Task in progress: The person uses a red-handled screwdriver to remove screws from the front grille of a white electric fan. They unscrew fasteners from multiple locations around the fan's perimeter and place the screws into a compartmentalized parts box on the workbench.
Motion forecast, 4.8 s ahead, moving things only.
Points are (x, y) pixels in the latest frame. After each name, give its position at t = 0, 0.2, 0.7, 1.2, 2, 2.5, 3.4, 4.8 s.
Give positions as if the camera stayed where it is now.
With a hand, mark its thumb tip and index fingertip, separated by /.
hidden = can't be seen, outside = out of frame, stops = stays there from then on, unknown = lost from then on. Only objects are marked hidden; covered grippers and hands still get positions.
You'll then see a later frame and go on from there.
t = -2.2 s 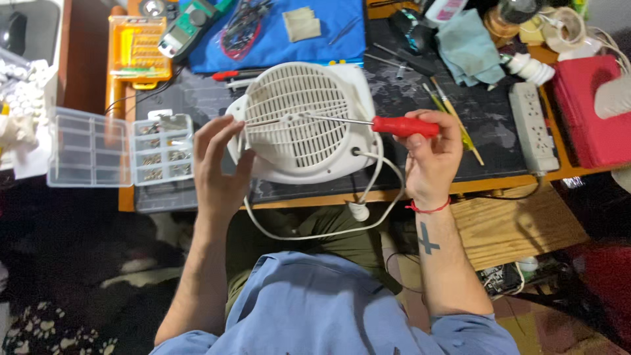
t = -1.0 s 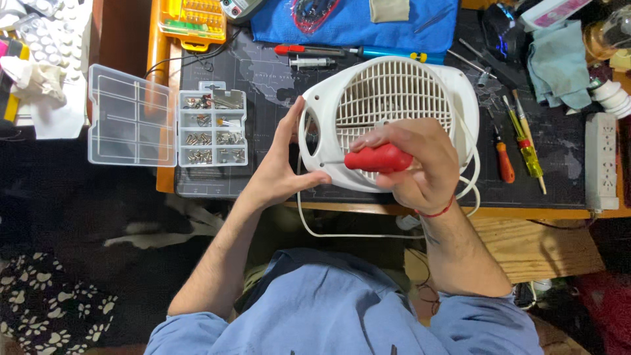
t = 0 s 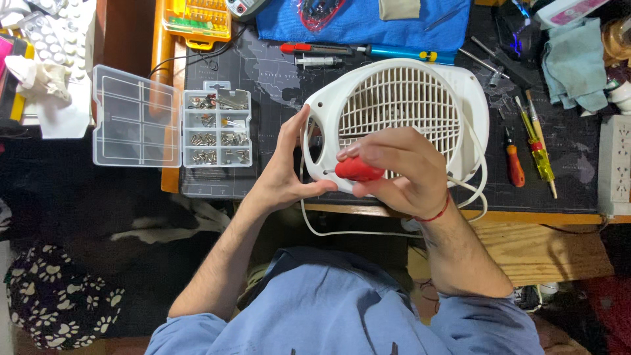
red-handled screwdriver: (350, 170) (345, 174) (342, 177) (350, 191) (352, 186) (352, 189) (352, 182) (350, 184)
white electric fan: (395, 129) (396, 130) (398, 131) (400, 135) (407, 135) stops
right hand: (356, 192)/(361, 152) (342, 191)/(349, 163) (333, 196)/(337, 172) (350, 197)/(338, 182) (349, 200)/(338, 198) (340, 200)/(337, 188) (341, 204)/(331, 192) (341, 197)/(340, 180)

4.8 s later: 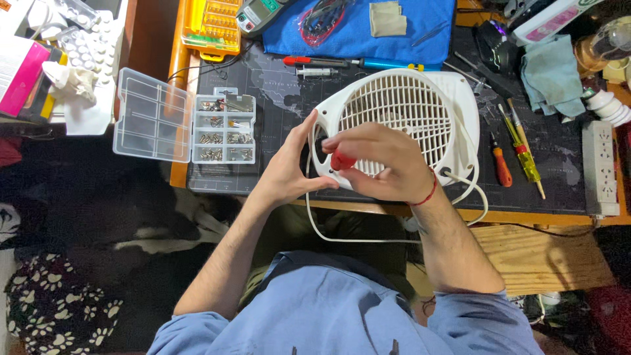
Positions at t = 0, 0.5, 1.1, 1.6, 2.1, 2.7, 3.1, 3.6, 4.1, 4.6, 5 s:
right hand: (334, 175)/(332, 155) (336, 177)/(337, 159) (344, 174)/(331, 162) (348, 164)/(327, 147) (345, 170)/(328, 148) (330, 175)/(329, 156) (329, 177)/(325, 151) (332, 173)/(329, 148) stops

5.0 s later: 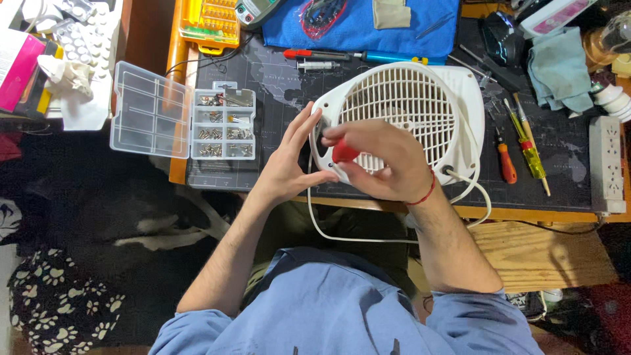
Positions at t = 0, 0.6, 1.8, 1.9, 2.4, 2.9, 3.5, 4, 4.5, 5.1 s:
right hand: (333, 170)/(333, 149) (354, 159)/(337, 129) (342, 157)/(343, 120) (343, 163)/(335, 126) (341, 158)/(338, 117) (343, 155)/(356, 117) (345, 163)/(339, 130) (334, 173)/(338, 136) (333, 168)/(334, 137) (336, 159)/(348, 115)

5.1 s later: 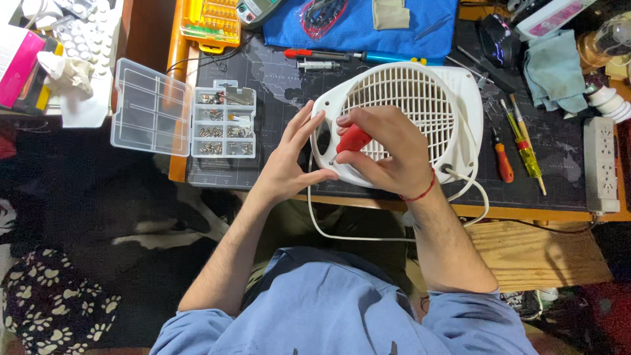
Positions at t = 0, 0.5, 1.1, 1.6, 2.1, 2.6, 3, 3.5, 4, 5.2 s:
red-handled screwdriver: (349, 143) (368, 131) (355, 139) (365, 132) (369, 128) (370, 123) (338, 124) (330, 124) (334, 121) (361, 64)
small metal screw: hidden hidden hidden (329, 157) (322, 152) (305, 142) (252, 119) hidden hidden hidden
right hand: (337, 155)/(351, 111) (365, 140)/(398, 93) (342, 148)/(360, 104) (357, 140)/(387, 93) (369, 130)/(413, 81) (376, 130)/(435, 82) (341, 144)/(383, 112) (336, 147)/(364, 114) (336, 144)/(365, 114) (357, 83)/(379, 14)

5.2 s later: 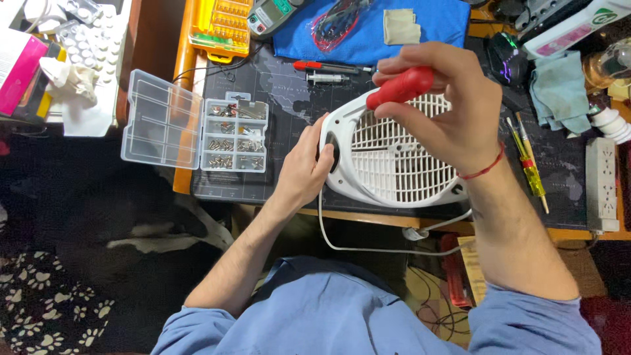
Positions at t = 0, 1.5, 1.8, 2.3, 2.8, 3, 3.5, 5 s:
red-handled screwdriver: (385, 96) (352, 107) (354, 107) (352, 106) (361, 101) (354, 108) (352, 108) (360, 106)
left hand: (329, 143)/(329, 116) (333, 155)/(329, 118) stops
right hand: (379, 112)/(408, 50) (337, 121)/(332, 76) (337, 134)/(345, 82) (349, 112)/(333, 82) (344, 115)/(355, 69) (351, 110)/(339, 94) (343, 115)/(340, 88) (348, 122)/(350, 123)

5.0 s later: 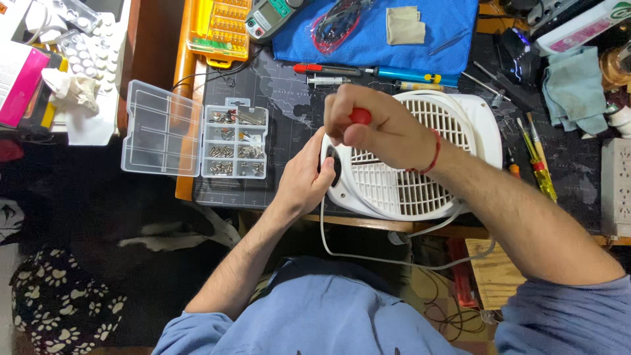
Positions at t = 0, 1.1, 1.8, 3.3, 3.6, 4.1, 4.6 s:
red-handled screwdriver: (355, 119) (356, 104) (362, 106) (346, 117) (343, 118) (348, 117) (346, 121)
right hand: (342, 137)/(345, 136) (326, 134)/(329, 81) (343, 115)/(348, 113) (332, 134)/(329, 118) (328, 132)/(316, 94) (332, 130)/(333, 109) (332, 132)/(327, 110)

